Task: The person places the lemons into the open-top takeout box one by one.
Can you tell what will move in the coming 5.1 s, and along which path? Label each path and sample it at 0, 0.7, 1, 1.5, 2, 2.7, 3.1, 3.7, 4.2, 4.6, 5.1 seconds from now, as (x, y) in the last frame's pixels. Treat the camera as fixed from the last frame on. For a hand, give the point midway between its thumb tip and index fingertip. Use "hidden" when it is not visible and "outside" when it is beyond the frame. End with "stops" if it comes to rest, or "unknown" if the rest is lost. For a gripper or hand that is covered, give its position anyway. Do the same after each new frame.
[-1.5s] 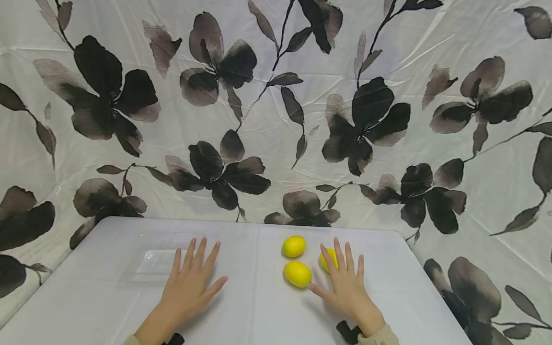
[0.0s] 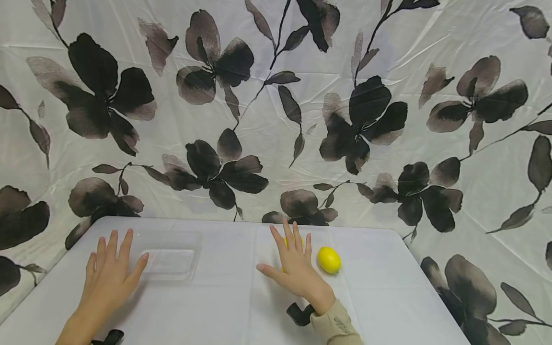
clear plastic takeout box: (162, 258) (162, 258) (162, 258) (162, 258) (162, 258) (174, 262) (184, 265) (201, 267) (217, 267) (231, 268) (241, 267)
right hand: (257, 243) (211, 243) (202, 250) (194, 259) (193, 261) (198, 268) (207, 273) (216, 279) (226, 283) (235, 288) (239, 289)

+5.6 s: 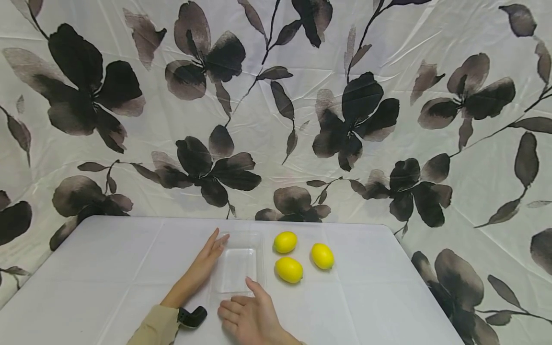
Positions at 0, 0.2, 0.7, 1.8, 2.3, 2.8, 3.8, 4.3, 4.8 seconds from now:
right hand: (231, 289) (231, 289) (230, 289) (238, 275) (285, 243) (287, 246) (277, 259) (274, 265) (273, 271)

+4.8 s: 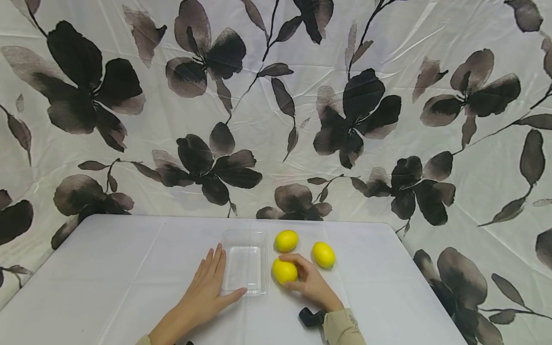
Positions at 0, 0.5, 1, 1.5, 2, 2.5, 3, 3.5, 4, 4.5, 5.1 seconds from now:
yellow lemon: (285, 272) (285, 273) (287, 272) (289, 257) (269, 241) (250, 241) (242, 248) (240, 248) (241, 247) (241, 247) (243, 254)
right hand: (274, 269) (273, 273) (275, 273) (278, 258) (256, 240) (238, 239) (232, 245) (234, 246) (237, 244) (239, 245) (242, 249)

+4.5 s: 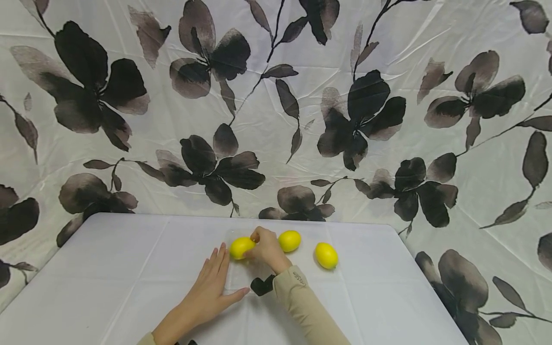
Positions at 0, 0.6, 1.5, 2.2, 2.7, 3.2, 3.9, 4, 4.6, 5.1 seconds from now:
yellow lemon: (290, 241) (290, 241) (290, 241) (290, 241) (288, 243) (287, 246) (287, 247) (287, 246) (281, 237) (265, 250)
right hand: (241, 246) (243, 250) (244, 247) (274, 220) (276, 234) (273, 240) (273, 242) (274, 241) (271, 232) (252, 246)

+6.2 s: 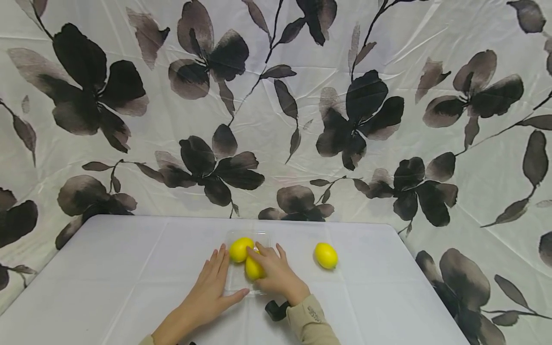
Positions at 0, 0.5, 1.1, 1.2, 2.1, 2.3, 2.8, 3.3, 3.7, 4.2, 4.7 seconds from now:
yellow lemon: (326, 256) (326, 256) (326, 256) (326, 256) (326, 256) (326, 256) (324, 258) (323, 258) (321, 257) (321, 253) (313, 251)
right hand: (244, 263) (242, 264) (246, 258) (248, 255) (303, 230) (309, 237) (310, 251) (311, 254) (307, 253) (307, 250) (299, 248)

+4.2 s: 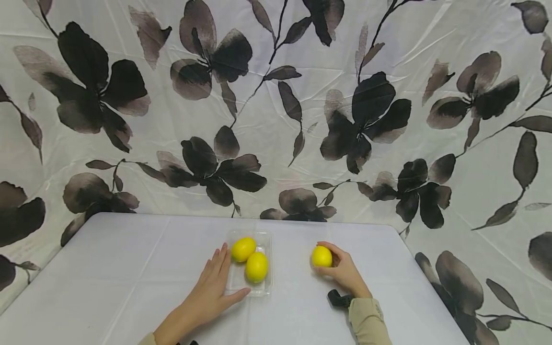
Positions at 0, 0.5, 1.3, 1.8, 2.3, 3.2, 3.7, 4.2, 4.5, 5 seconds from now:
yellow lemon: (322, 258) (314, 256) (280, 256) (251, 261) (242, 272) (237, 279) stops
right hand: (308, 254) (300, 252) (267, 251) (237, 258) (227, 271) (224, 272) (225, 275) (228, 266) (237, 261) (237, 264)

